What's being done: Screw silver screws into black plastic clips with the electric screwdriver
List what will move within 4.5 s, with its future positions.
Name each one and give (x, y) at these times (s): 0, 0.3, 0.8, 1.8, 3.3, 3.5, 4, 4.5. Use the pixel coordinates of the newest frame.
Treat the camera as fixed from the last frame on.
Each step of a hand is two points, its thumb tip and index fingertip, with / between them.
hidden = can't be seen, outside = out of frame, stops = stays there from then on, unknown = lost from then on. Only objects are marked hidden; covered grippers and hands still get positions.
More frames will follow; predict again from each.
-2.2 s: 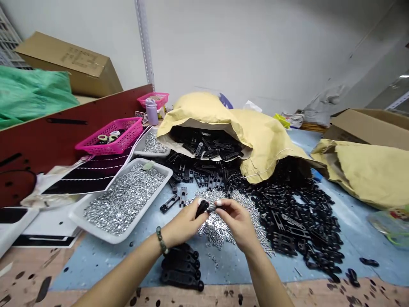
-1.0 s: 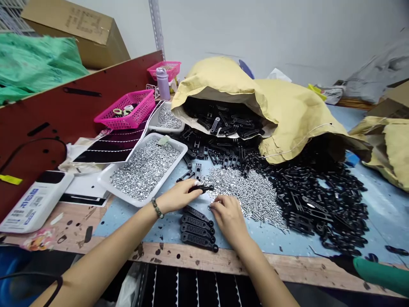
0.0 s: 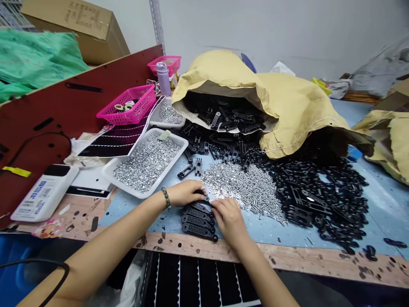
bunch of black plastic clips: (198, 222) (198, 220) (198, 217) (203, 224) (208, 209) (208, 209) (208, 209) (198, 224)
left hand: (205, 198)/(207, 199) (204, 200)/(206, 201) (259, 180)/(261, 180) (201, 207)/(202, 210) (254, 192)/(259, 188) (261, 184)/(262, 189) (262, 183)/(256, 180) (194, 218)/(196, 217)
right hand: (217, 209)/(211, 206) (210, 238)/(214, 215) (266, 184)/(262, 187) (208, 202)/(206, 206) (269, 195)/(264, 195) (275, 194)/(269, 193) (270, 206)/(268, 204) (209, 217)/(204, 220)

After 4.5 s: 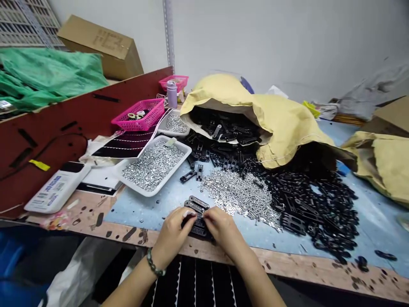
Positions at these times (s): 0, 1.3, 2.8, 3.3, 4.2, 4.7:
left hand: (193, 216)/(196, 216) (200, 225)/(207, 231) (197, 233)/(197, 206) (196, 234)/(200, 210) (199, 232)/(196, 204) (198, 232)/(195, 204)
right hand: (207, 217)/(202, 219) (259, 197)/(256, 195) (208, 236)/(202, 232) (259, 234)/(259, 228) (206, 232)/(202, 234) (203, 230)/(204, 231)

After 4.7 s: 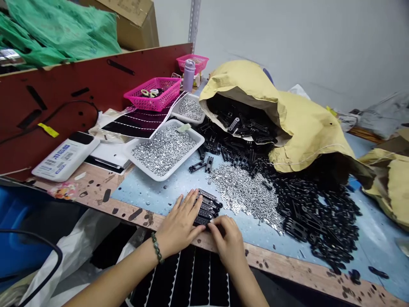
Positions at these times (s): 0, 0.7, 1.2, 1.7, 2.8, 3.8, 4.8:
green electric screwdriver: hidden outside (305, 192) (260, 179) (290, 208) (264, 190) hidden
left hand: (205, 223)/(206, 196) (207, 225)/(213, 193) (208, 226)/(212, 193) (207, 220)/(213, 193) (207, 219)/(212, 193) (209, 223)/(212, 192) (209, 225)/(216, 203)
right hand: (211, 222)/(211, 224) (360, 247)/(374, 234) (256, 183)/(262, 180) (231, 179)/(236, 176) (247, 192)/(249, 188) (229, 185)/(233, 184) unknown

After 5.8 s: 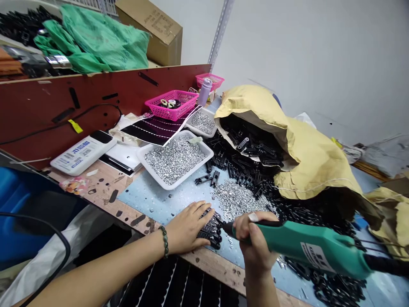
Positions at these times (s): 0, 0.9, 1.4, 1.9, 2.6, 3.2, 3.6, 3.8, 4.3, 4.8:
green electric screwdriver: (307, 246) (304, 245) (315, 267) (345, 300) (325, 294) stops
sheet of black adhesive pads: (179, 284) (179, 284) (179, 284) (179, 284) (187, 284) (181, 288) (176, 292) (172, 291) (163, 299) (180, 302)
left hand: (209, 243)/(217, 212) (211, 242)/(217, 213) (210, 242)/(217, 213) (210, 241)/(217, 213) outside outside outside outside outside outside
right hand: (249, 221)/(252, 220) (243, 224)/(246, 223) (240, 236)/(244, 233) (272, 257)/(276, 249) outside outside outside outside outside outside

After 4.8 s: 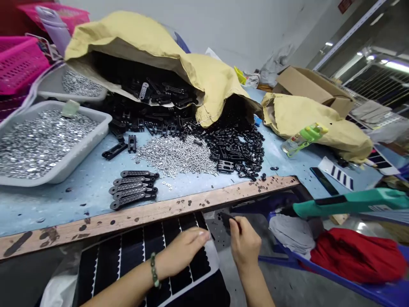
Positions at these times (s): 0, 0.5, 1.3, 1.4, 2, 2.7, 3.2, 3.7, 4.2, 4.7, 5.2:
sheet of black adhesive pads: (146, 263) (140, 247) stops
strip of black adhesive pads: (228, 218) (138, 216) (102, 235) (103, 233) (94, 225) (98, 227) (105, 219) (94, 222) (98, 223) (97, 221) (102, 215)
left hand: (210, 232)/(215, 241) (150, 216)/(156, 202) (91, 231)/(117, 205) (93, 229)/(118, 204) (101, 219)/(118, 203) (88, 222)/(117, 196) (98, 219)/(121, 194) (93, 216)/(111, 191) (88, 222)/(114, 193) (85, 223)/(113, 191) (96, 213)/(118, 185)
right hand: (232, 220)/(231, 224) (165, 212)/(160, 197) (130, 194)/(136, 205) (130, 195)/(134, 206) (116, 213)/(104, 215) (132, 188)/(134, 191) (135, 190)/(143, 183) (130, 181)/(136, 190) (130, 180)/(137, 191) (130, 181)/(135, 191) (133, 183)/(137, 190)

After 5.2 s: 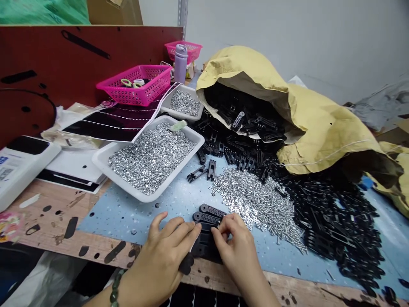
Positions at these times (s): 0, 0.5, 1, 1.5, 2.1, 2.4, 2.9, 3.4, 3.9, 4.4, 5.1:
bunch of black plastic clips: (208, 232) (208, 232) (208, 232) (208, 232) (208, 232) (208, 232) (208, 232) (208, 232) (216, 237) (215, 239) (234, 291)
strip of black adhesive pads: (187, 262) (186, 242) (183, 251) (192, 248) (189, 226) (194, 241) (194, 241) (199, 239) hidden hidden hidden
left hand: (178, 249)/(206, 226) (189, 240)/(210, 219) (185, 238)/(202, 222) (191, 236)/(209, 216) (192, 221)/(204, 192) (192, 232)/(211, 213) (193, 231)/(212, 214) (203, 229)/(217, 212) (207, 250)/(217, 212) (207, 248)/(216, 218) (231, 271)/(225, 275)
right hand: (215, 224)/(220, 238) (205, 250)/(190, 237) (215, 219)/(212, 218) (214, 216)/(213, 221) (223, 216)/(225, 227) (224, 207)/(226, 219) (224, 205)/(227, 219) (222, 206)/(229, 217) (213, 277)/(213, 250) (217, 249)/(216, 220) (263, 265)/(243, 232)

